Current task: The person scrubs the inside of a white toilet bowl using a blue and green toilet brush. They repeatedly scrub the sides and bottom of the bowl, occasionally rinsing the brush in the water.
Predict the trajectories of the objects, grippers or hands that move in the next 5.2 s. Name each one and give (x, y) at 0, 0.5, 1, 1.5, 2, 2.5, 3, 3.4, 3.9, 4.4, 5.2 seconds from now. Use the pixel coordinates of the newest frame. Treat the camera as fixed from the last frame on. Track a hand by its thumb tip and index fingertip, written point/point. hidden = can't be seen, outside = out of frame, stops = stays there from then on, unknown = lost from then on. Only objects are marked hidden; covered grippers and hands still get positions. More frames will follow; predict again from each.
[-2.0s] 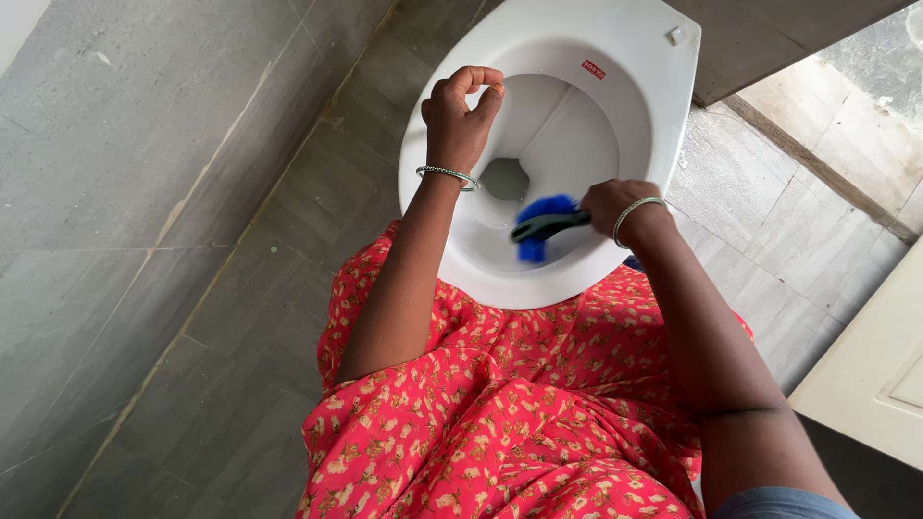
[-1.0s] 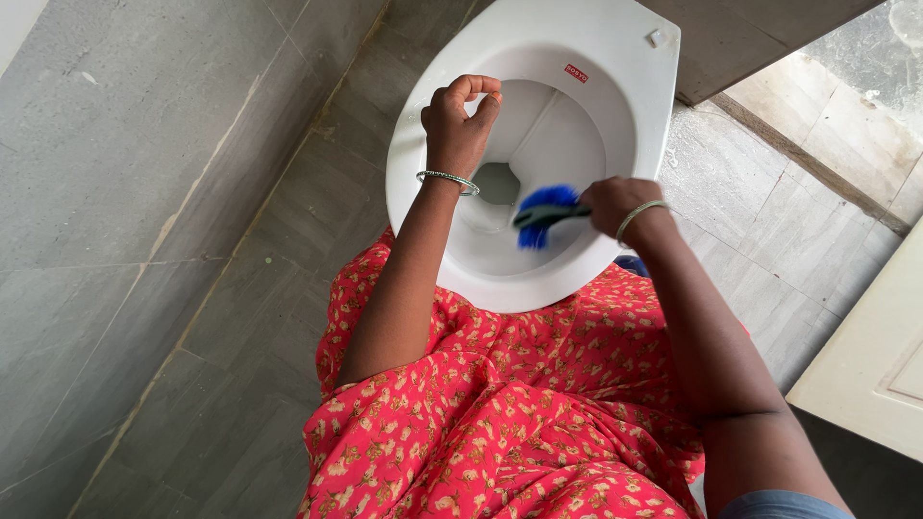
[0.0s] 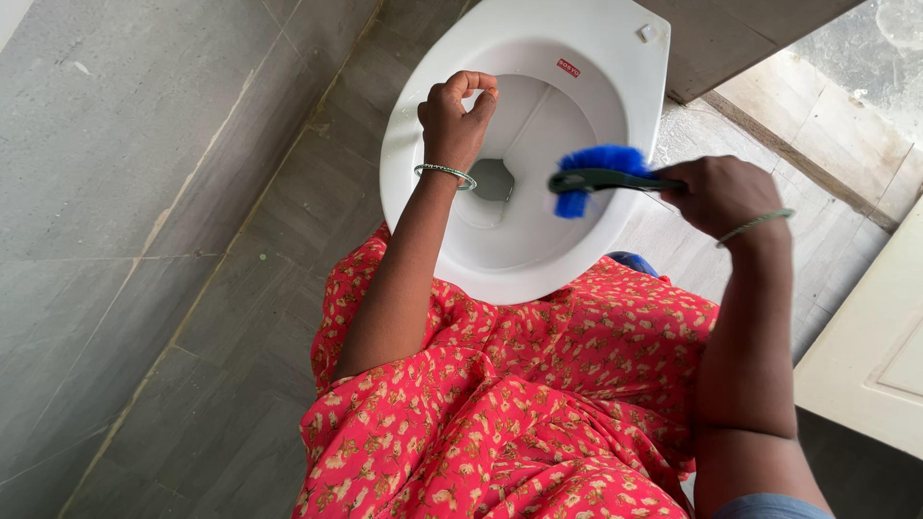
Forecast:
blue and green toilet brush: (609, 179) (568, 188) (539, 212) (583, 219) (545, 190) (483, 196) (481, 192) (523, 114) (497, 124) (483, 212) (500, 119)
left hand: (495, 94)/(494, 89) (495, 94)/(495, 91) (487, 95)/(486, 90) (465, 94)/(463, 85) (445, 96)/(443, 86) (430, 102)/(428, 96) (413, 106)/(412, 98) (412, 108)/(410, 99) (392, 108)/(390, 98) (407, 112)/(406, 104) (415, 111)/(412, 102)
right hand: (666, 193)/(657, 184) (623, 204)/(612, 194) (596, 217)/(585, 208) (645, 221)/(632, 211) (602, 202)/(591, 187) (538, 203)/(526, 189) (523, 197)/(515, 189) (549, 142)/(554, 136) (528, 143)/(526, 130) (525, 204)/(515, 196) (519, 148)/(528, 150)

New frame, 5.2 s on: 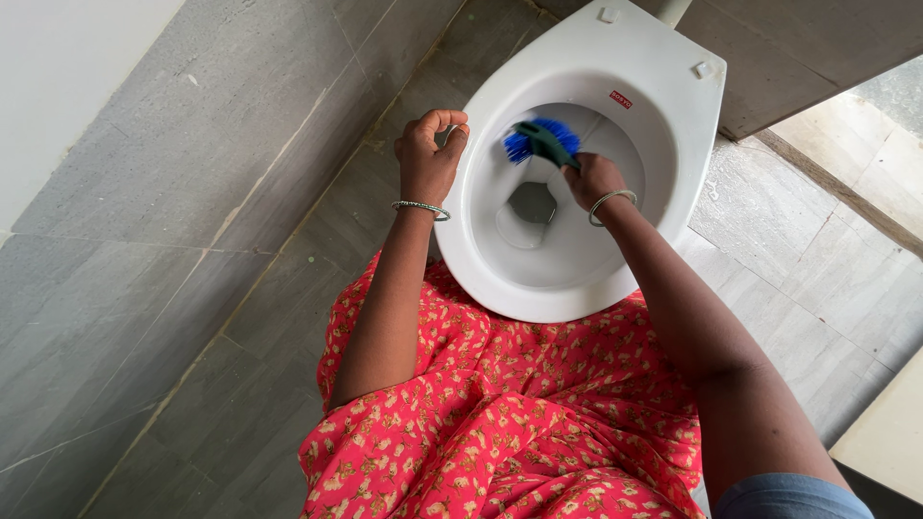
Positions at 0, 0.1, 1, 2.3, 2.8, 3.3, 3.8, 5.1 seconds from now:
blue and green toilet brush: (547, 143) (520, 170) (544, 171) (534, 215) (534, 211) (566, 172) (600, 141) (618, 145)
left hand: (467, 132)/(465, 124) (468, 133)/(467, 125) (468, 134)/(468, 124) (465, 132)/(463, 123) (466, 131)/(464, 122) (468, 130)/(468, 121) (493, 144)/(487, 133) (527, 151)/(523, 150)
right hand: (563, 171)/(571, 174) (547, 195)/(550, 189) (564, 181)/(577, 178) (559, 214)/(559, 206) (566, 212)/(563, 199) (606, 184)/(600, 174) (638, 159)/(632, 157) (656, 167)/(648, 162)

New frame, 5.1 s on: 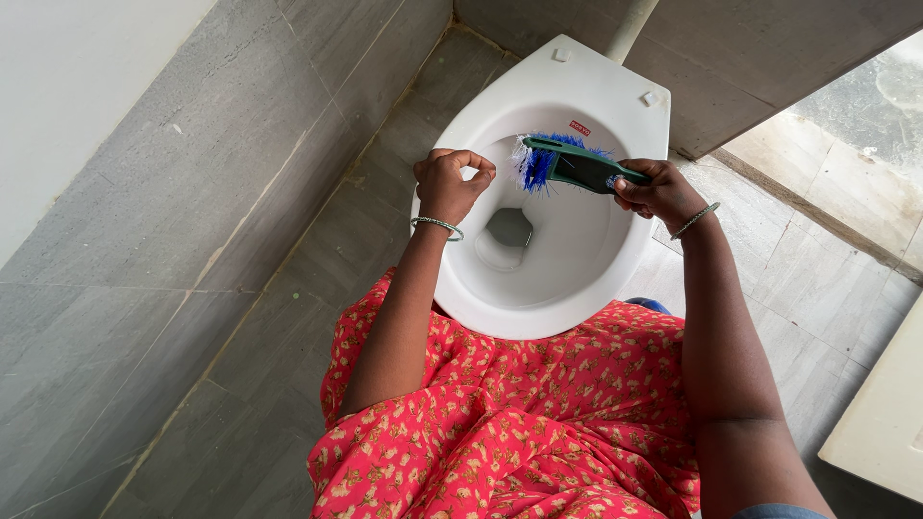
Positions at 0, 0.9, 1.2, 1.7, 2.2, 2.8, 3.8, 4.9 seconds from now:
blue and green toilet brush: (577, 166) (578, 166) (579, 163) (576, 158) (570, 161) (499, 178) (495, 251) (551, 176)
left hand: (493, 176)/(489, 175) (488, 174)/(480, 172) (438, 160)/(429, 159) (368, 159)/(349, 138) (365, 177)/(366, 161) (396, 172)/(371, 147) (409, 174)/(386, 154) (516, 214)/(503, 202)
right hand: (613, 183)/(606, 179) (615, 184)/(608, 179) (615, 182)/(609, 177) (610, 177)/(606, 171) (600, 181)/(602, 174) (520, 198)/(528, 191) (521, 250)/(520, 242) (577, 193)/(581, 191)

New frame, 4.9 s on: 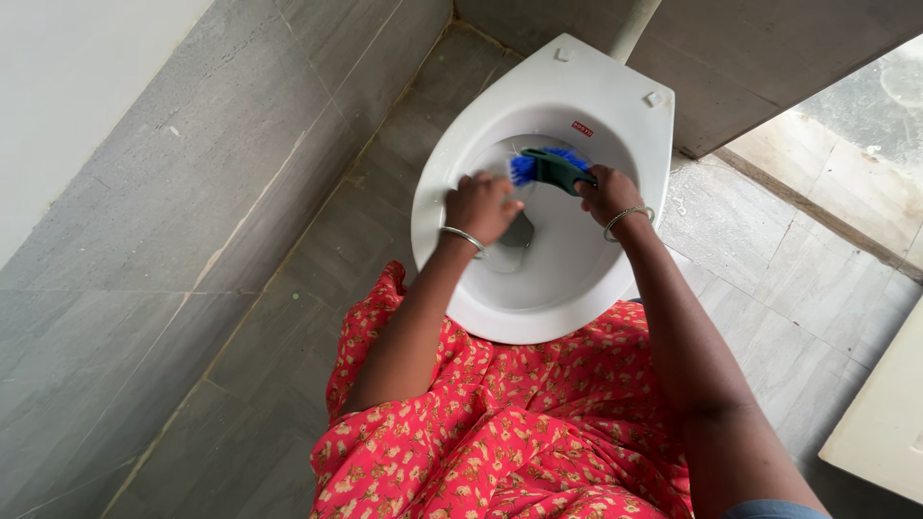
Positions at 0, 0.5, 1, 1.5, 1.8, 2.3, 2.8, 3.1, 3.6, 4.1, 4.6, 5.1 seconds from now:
blue and green toilet brush: (552, 169) (535, 184) (523, 180) (553, 243) (558, 209) (565, 226) (547, 257) (544, 227) (532, 255) (536, 264) (515, 227) (509, 229)
left hand: (517, 206)/(504, 194) (554, 185)/(560, 206) (530, 210)/(522, 201) (540, 252)/(529, 256) (550, 236)/(545, 231) (550, 242)/(544, 239) (532, 265)/(525, 263) (538, 251)/(529, 246) (521, 268)/(512, 258) (524, 272)/(517, 265) (517, 243)/(503, 250) (515, 229)/(506, 238)
right hand: (578, 185)/(582, 184) (562, 209)/(559, 207) (612, 171)/(659, 138) (612, 173)/(654, 139) (614, 172)/(653, 140) (617, 167)/(654, 138) stops

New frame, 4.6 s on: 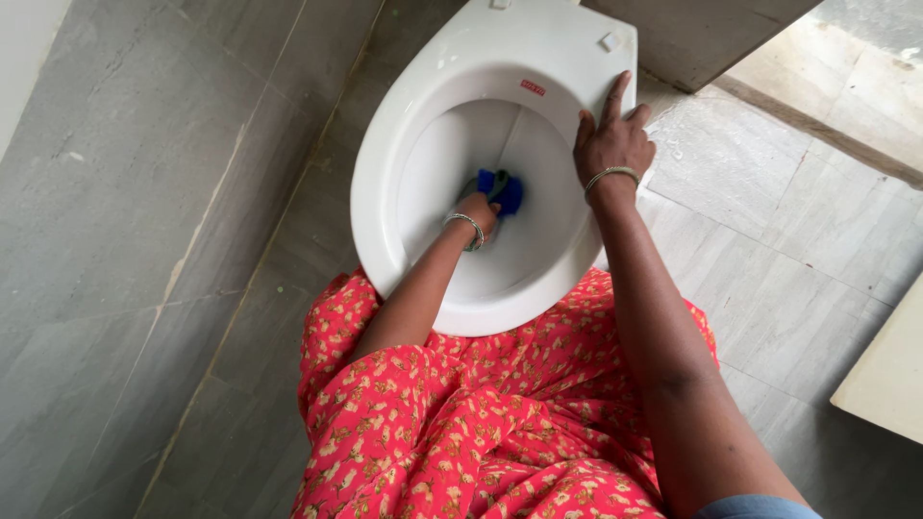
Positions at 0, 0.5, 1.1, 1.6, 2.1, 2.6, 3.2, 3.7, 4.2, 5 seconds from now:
blue and green toilet brush: (496, 192) (493, 193) (494, 167) (495, 166) (501, 139) (491, 184) (492, 187) (486, 220) (483, 204) (495, 190)
left hand: (499, 210)/(487, 217) (498, 192)/(491, 203) (477, 164)/(485, 166) (479, 163)/(486, 165) (479, 143)/(489, 144) (485, 179)/(479, 188) (486, 182)/(482, 187) (477, 211)/(473, 217) (464, 202)/(465, 202) (466, 196)/(467, 196)

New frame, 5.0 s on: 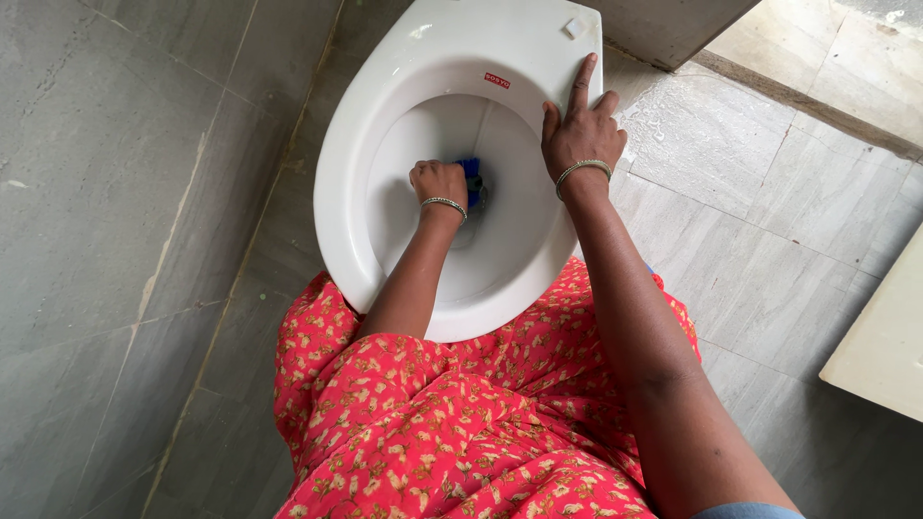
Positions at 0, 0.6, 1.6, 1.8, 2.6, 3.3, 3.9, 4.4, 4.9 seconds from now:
blue and green toilet brush: (470, 182) (465, 186) (471, 163) (470, 129) (459, 168) (455, 171) (460, 179) stops
left hand: (442, 190)/(442, 190) (435, 181)/(438, 183) (449, 159)/(446, 162) (445, 141)/(438, 131) (432, 163)/(434, 178) (434, 166)/(433, 175) (438, 173)/(436, 177) (438, 172)/(433, 177) (429, 178)/(432, 178)

